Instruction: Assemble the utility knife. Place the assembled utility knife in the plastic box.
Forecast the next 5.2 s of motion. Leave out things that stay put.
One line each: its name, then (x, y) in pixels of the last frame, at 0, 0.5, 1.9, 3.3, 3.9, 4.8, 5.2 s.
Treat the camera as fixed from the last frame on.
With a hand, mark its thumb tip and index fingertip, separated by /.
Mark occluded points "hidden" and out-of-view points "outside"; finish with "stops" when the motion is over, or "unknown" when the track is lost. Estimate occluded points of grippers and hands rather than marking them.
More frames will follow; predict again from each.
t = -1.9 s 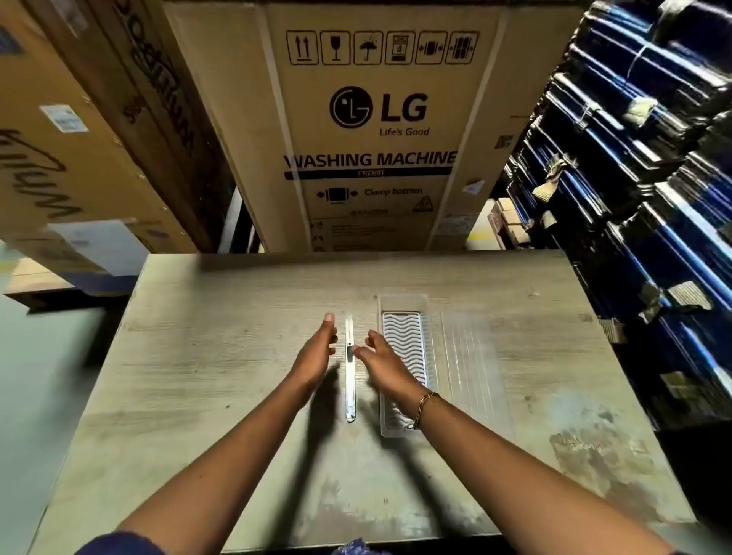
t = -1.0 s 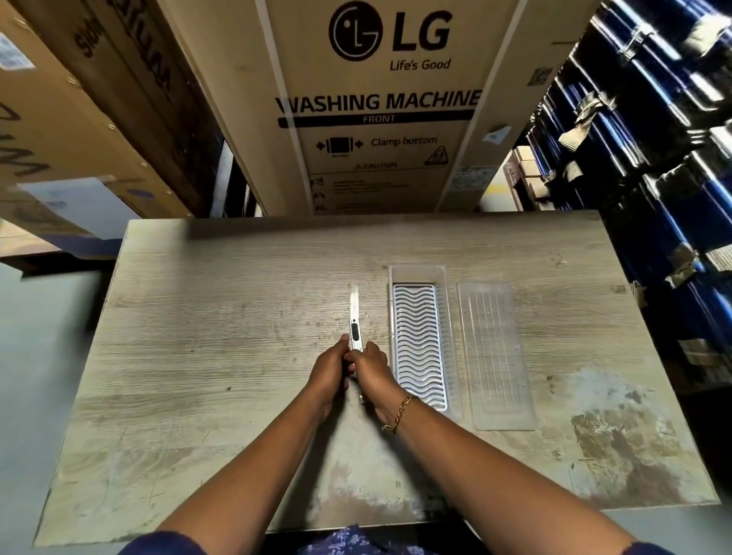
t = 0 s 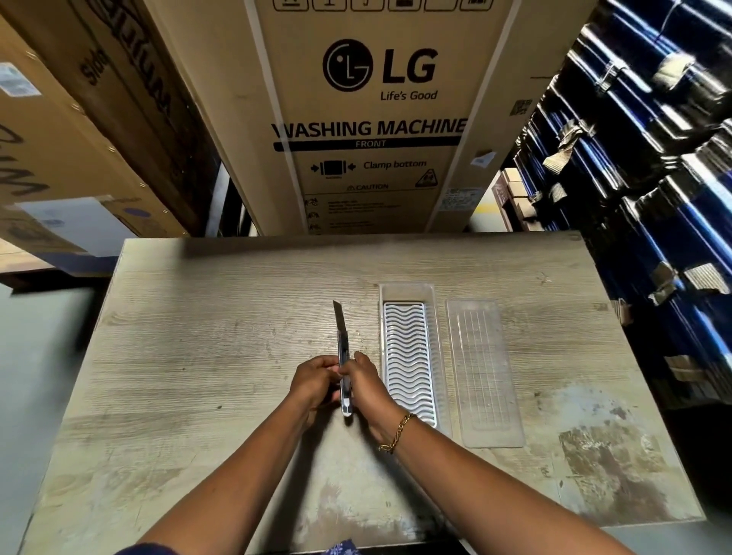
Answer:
silver utility knife: (343, 360) (346, 349) (367, 347) (397, 355) (411, 357) stops
left hand: (337, 382)/(345, 368) (339, 372)/(348, 356) (362, 361)/(370, 342) (394, 360)/(400, 346) (414, 346)/(415, 345) (414, 322)/(421, 341) (416, 329)/(434, 352)
right hand: (335, 367)/(334, 365) (349, 354)/(346, 345) (368, 342)/(368, 342) (419, 346)/(405, 341) (432, 347)/(418, 344) (412, 349)/(409, 346) (405, 347)/(407, 348)

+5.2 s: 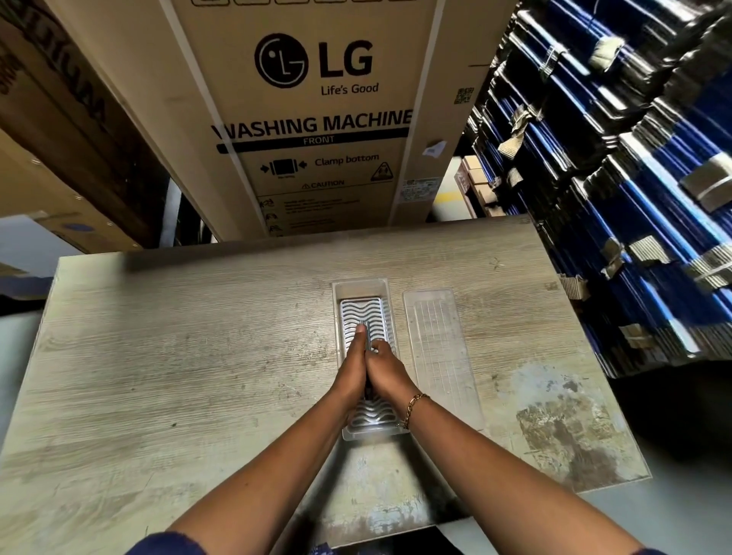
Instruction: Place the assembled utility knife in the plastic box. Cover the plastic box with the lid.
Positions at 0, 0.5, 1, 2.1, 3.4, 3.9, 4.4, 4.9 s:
clear plastic lid: (441, 357) (441, 357) (441, 357) (441, 357) (398, 334) (370, 351) stops
left hand: (366, 326)/(389, 347) (369, 332)/(389, 350) (361, 326)/(390, 350) (441, 322)/(428, 340) (368, 349)/(370, 333) (334, 365)/(340, 352) (334, 365)/(339, 352) (356, 372)/(336, 341)
right hand: (359, 345)/(364, 345) (359, 343)/(364, 346) (359, 351)/(358, 345) (469, 362)/(468, 364) (433, 347)/(426, 339) (405, 365)/(397, 355) (404, 368)/(396, 358) (383, 373)/(395, 335)

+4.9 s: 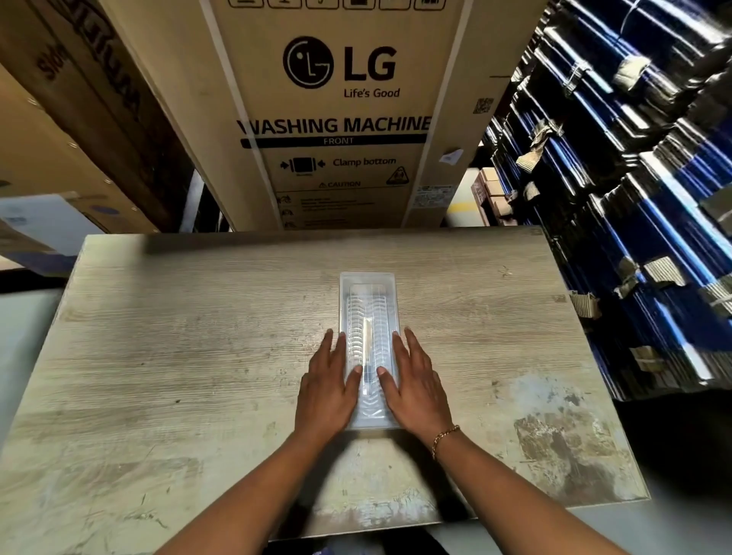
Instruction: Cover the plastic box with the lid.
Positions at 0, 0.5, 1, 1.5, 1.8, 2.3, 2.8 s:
left hand: (356, 364)/(339, 332) (359, 377)/(345, 341) (359, 378)/(346, 341) (364, 345)/(352, 310) (365, 345)/(352, 311) (363, 304)/(353, 274) (363, 305)/(354, 275)
right hand: (382, 367)/(397, 332) (379, 378)/(392, 340) (378, 378)/(394, 340) (377, 344)/(390, 309) (376, 344)/(390, 309) (373, 306)/(385, 275) (372, 307)/(385, 275)

